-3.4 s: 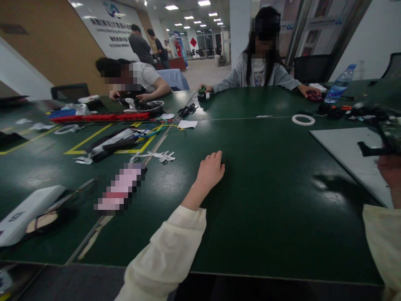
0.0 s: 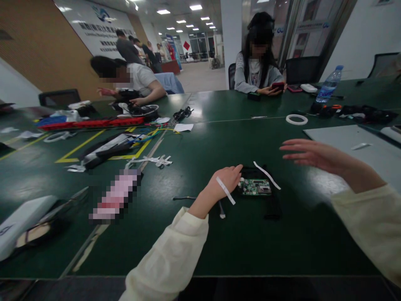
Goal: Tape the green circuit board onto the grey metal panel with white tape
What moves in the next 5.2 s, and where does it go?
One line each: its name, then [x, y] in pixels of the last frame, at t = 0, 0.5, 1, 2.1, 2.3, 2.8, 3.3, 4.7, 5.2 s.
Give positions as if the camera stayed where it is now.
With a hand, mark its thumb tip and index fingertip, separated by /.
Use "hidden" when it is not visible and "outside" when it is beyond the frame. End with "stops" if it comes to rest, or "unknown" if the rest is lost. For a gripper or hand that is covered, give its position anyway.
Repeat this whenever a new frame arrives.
green circuit board in black frame: [256, 187] [256, 187] [256, 187] [256, 187] [256, 187] [257, 187] [257, 187] [255, 173] [253, 171]
grey metal panel: [366, 165] [366, 165] [366, 165] [366, 165] [366, 165] [364, 165] [368, 166] [359, 182] [328, 187]
white tape strip: [268, 175] [268, 175] [268, 175] [268, 175] [268, 175] [268, 175] [271, 174] [272, 158] [267, 156]
white tape strip: [226, 191] [226, 190] [225, 192] [226, 192] [224, 190] [221, 189] [222, 190] [216, 184] [212, 183]
white tape strip: [360, 146] hidden hidden [234, 187] [231, 183] [230, 184] [231, 185] [224, 176] [221, 174]
left hand: [241, 175]/[243, 168] [241, 175]/[243, 167] [241, 176]/[243, 168] [242, 183]/[242, 169] [240, 176]/[242, 167] [249, 197]/[248, 162] [248, 203]/[249, 163] [248, 191]/[245, 151] [246, 190]/[243, 149]

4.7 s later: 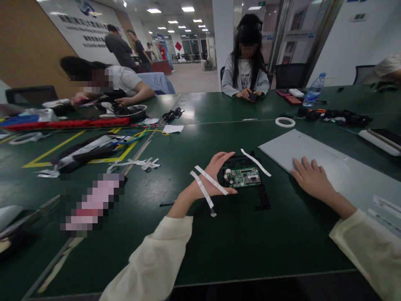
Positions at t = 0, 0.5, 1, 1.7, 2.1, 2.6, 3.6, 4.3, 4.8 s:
green circuit board in black frame: [244, 176] [242, 174] [240, 171] [238, 170] [235, 170] [243, 178] stops
grey metal panel: [341, 182] [314, 188] [294, 184] [261, 186] [255, 185] stops
white tape strip: [256, 161] [251, 160] [251, 155] [251, 156] [246, 156] [254, 164] stops
white tape strip: [202, 189] [199, 188] [197, 185] [197, 185] [199, 185] [212, 189] [207, 186] stops
left hand: [237, 195]/[234, 153] [235, 193]/[232, 152] [233, 190]/[229, 149] [232, 187]/[227, 149] [230, 187]/[226, 150] [240, 194]/[238, 159] [234, 195]/[234, 160] stops
right hand: [294, 172]/[295, 161] [263, 186]/[261, 171] [251, 195]/[245, 174] [236, 222]/[221, 202] [226, 249]/[213, 241] [223, 260]/[212, 256] [228, 254]/[211, 246] [228, 253]/[212, 246] [232, 267]/[214, 258]

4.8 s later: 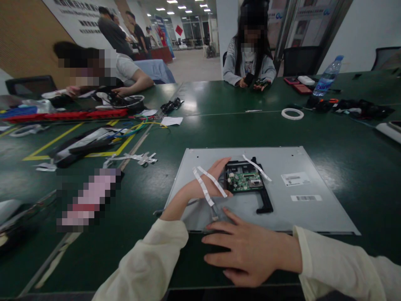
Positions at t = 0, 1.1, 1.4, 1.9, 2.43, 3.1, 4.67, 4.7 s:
right hand: [228, 277]/[209, 265] [226, 273]/[211, 265] [225, 272]/[210, 265] [225, 271]/[210, 264] [226, 273]/[211, 264] [236, 233]/[225, 231] [270, 163]/[268, 164] [270, 164]/[268, 166]

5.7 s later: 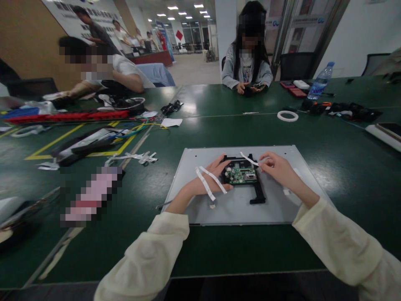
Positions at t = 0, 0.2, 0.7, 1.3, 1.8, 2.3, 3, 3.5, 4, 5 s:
white tape strip: [251, 161] [252, 159] [251, 158] [252, 152] [251, 152] [243, 160] [232, 176] [252, 157] [250, 160] [251, 160]
white tape strip: [206, 183] [206, 183] [206, 183] [207, 183] [200, 178] [205, 166] [191, 204] [233, 153] [233, 158] [233, 159]
white tape strip: [214, 177] [214, 177] [214, 176] [215, 176] [209, 170] [212, 155] [189, 184] [234, 142] [234, 148] [234, 149]
right hand: [260, 165]/[260, 163] [261, 162]/[257, 158] [260, 159]/[257, 158] [262, 157]/[259, 156] [261, 157]/[258, 156] [256, 168]/[251, 165] [250, 182]/[243, 178] [263, 166]/[260, 162] [260, 167]/[257, 164] [258, 167]/[255, 164]

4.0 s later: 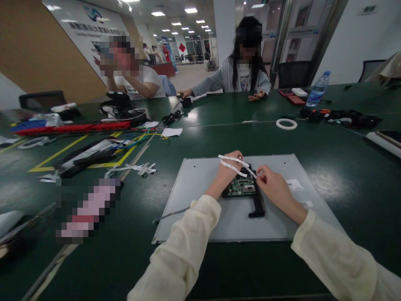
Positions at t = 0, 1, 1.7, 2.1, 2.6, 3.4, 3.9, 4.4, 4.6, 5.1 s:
white tape strip: [233, 169] [233, 169] [235, 169] [235, 169] [235, 169] [235, 168] [236, 169] [236, 168] [236, 168] [247, 171]
white tape strip: [234, 159] [234, 160] [235, 160] [235, 159] [235, 159] [236, 159] [235, 159] [236, 158] [236, 157] [247, 158]
left hand: [241, 160]/[243, 161] [243, 160]/[245, 158] [244, 162]/[243, 159] [243, 162]/[242, 157] [242, 162]/[242, 162] [244, 162]/[242, 160] [245, 162]/[243, 159] [246, 161]/[244, 162] [248, 159]/[243, 161] [261, 154]/[254, 157]
right hand: [260, 179]/[257, 175] [259, 178]/[255, 175] [257, 178]/[256, 176] [259, 178]/[259, 176] [262, 181]/[261, 180] [262, 181]/[259, 179] [262, 181]/[258, 179] [262, 181]/[259, 179] [265, 175]/[261, 174] [260, 168]/[258, 171]

